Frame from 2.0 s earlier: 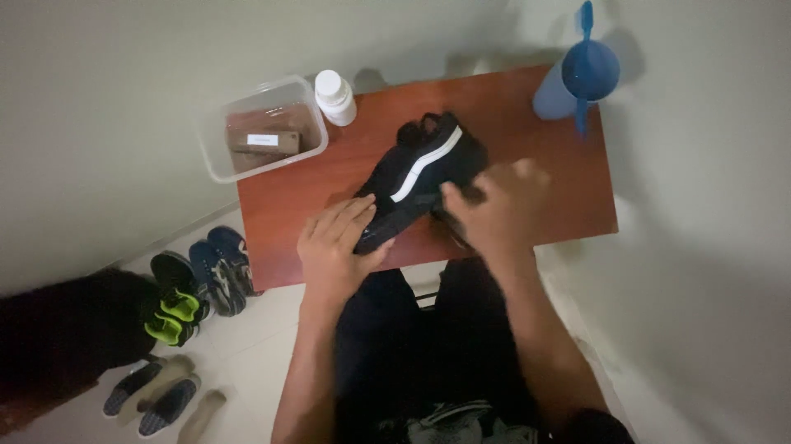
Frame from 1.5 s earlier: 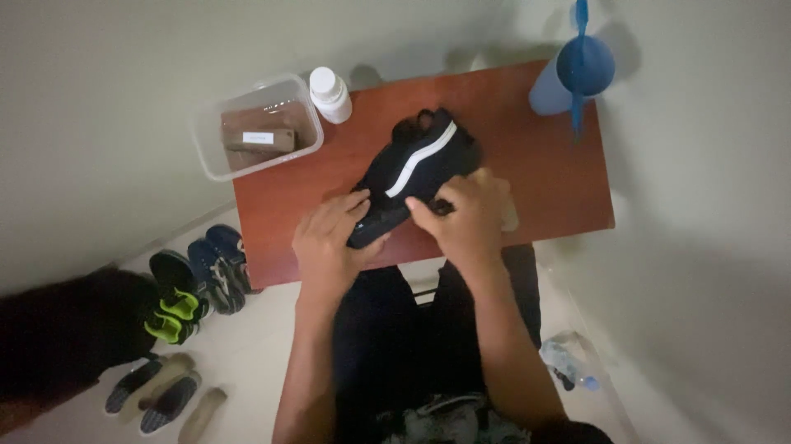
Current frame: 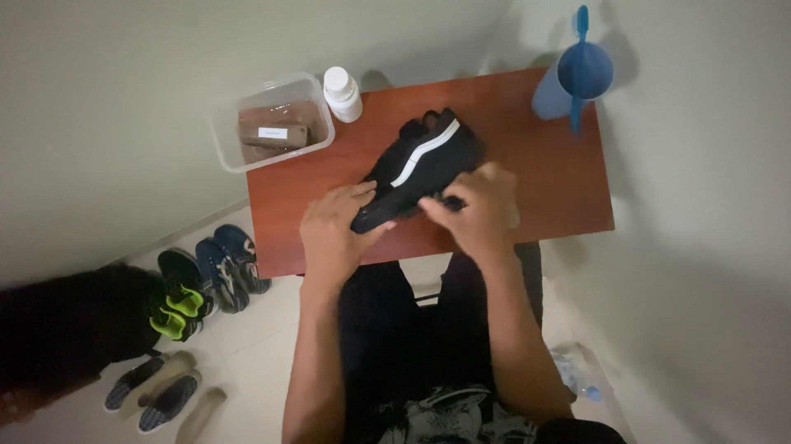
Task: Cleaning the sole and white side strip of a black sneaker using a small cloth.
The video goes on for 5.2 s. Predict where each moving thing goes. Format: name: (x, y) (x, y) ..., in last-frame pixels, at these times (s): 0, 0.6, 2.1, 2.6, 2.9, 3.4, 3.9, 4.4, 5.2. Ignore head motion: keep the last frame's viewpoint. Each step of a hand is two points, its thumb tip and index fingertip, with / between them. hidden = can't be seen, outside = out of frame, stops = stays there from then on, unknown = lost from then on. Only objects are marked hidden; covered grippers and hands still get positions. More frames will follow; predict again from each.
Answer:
small black brush: (447, 202) (462, 193) (454, 193) (439, 198) (462, 193) (452, 202) (446, 203) (453, 199) (460, 196)
right hand: (415, 207)/(450, 207) (435, 183)/(459, 190) (429, 187)/(455, 188) (415, 198)/(442, 200) (441, 182)/(465, 191) (423, 196)/(450, 200) (417, 204)/(446, 205) (428, 192)/(453, 198) (430, 188)/(458, 192)

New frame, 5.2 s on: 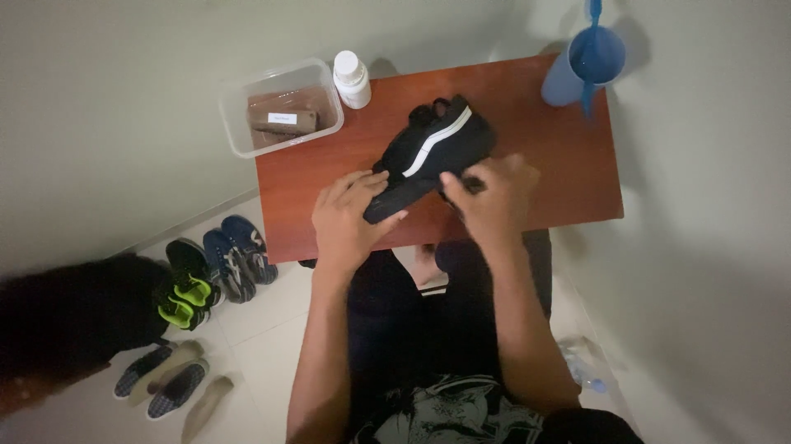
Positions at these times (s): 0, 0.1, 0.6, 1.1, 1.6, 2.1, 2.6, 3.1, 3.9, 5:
small black brush: (467, 184) (452, 189) (450, 191) (456, 186) (481, 179) (469, 186) (457, 192) (454, 195) (452, 191) (442, 190)
right hand: (437, 175)/(465, 181) (423, 178)/(455, 188) (420, 188)/(447, 188) (430, 180)/(456, 186) (452, 162)/(478, 177) (447, 177)/(471, 186) (433, 185)/(455, 190) (430, 191)/(450, 196) (428, 183)/(450, 190) (416, 182)/(440, 188)

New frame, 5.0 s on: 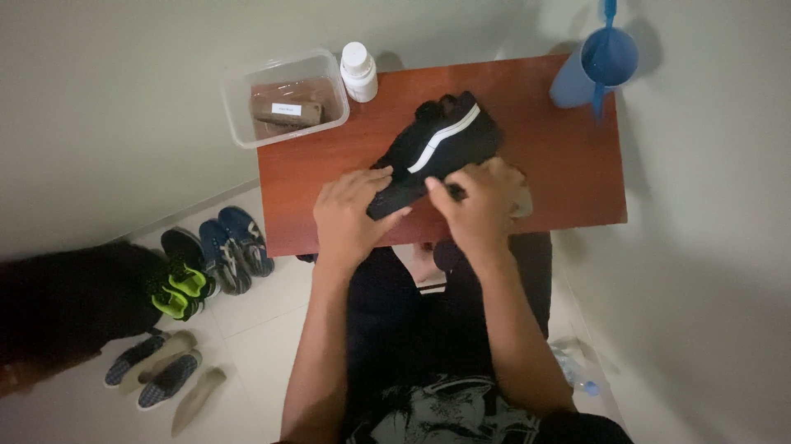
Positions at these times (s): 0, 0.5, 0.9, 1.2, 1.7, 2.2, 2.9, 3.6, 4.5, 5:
small black brush: (451, 190) (452, 192) (470, 186) (470, 185) (473, 181) (482, 182) (463, 193) (462, 199) (459, 200) (459, 193)
right hand: (424, 181)/(448, 188) (426, 184)/(448, 191) (447, 176)/(471, 188) (449, 175)/(471, 186) (450, 169)/(472, 181) (457, 168)/(480, 183) (438, 190)/(461, 196) (438, 193)/(457, 199) (434, 192)/(454, 201) (436, 190)/(457, 195)

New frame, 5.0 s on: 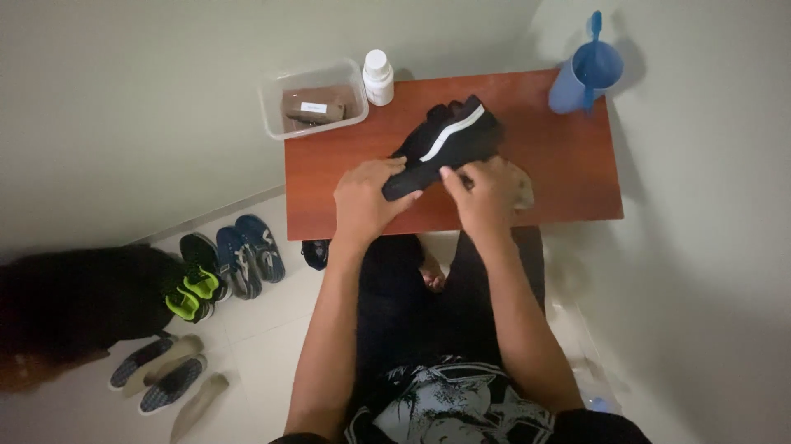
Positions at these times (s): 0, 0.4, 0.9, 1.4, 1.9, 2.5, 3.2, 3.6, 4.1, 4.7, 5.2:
small black brush: (462, 179) (461, 178) (483, 175) (465, 188) (434, 184) (434, 176) (454, 163) (463, 160) (477, 161) (462, 168) (479, 159)
right hand: (441, 175)/(461, 181) (439, 171)/(458, 182) (465, 160)/(480, 179) (450, 180)/(457, 203) (446, 192)/(447, 214) (445, 183)/(443, 204) (464, 168)/(465, 188) (473, 160)/(471, 171) (489, 160)/(483, 179) (471, 172)/(470, 192) (484, 161)/(495, 194)

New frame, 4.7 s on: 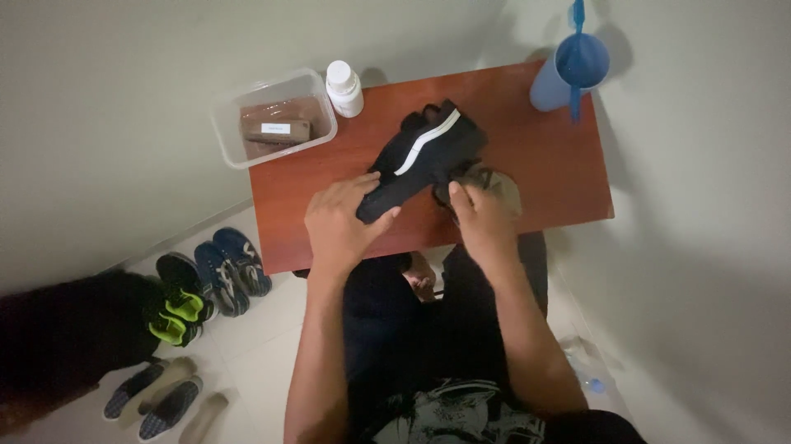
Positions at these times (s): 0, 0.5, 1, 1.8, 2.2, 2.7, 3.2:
small black brush: (444, 178) (462, 167) (461, 166) (449, 171) (445, 177) (445, 174) (450, 172)
right hand: (453, 185)/(455, 200) (467, 172)/(482, 202) (465, 172)/(482, 201) (457, 175)/(468, 204) (456, 184)/(466, 214) (456, 180)/(458, 198) (460, 174)/(473, 211)

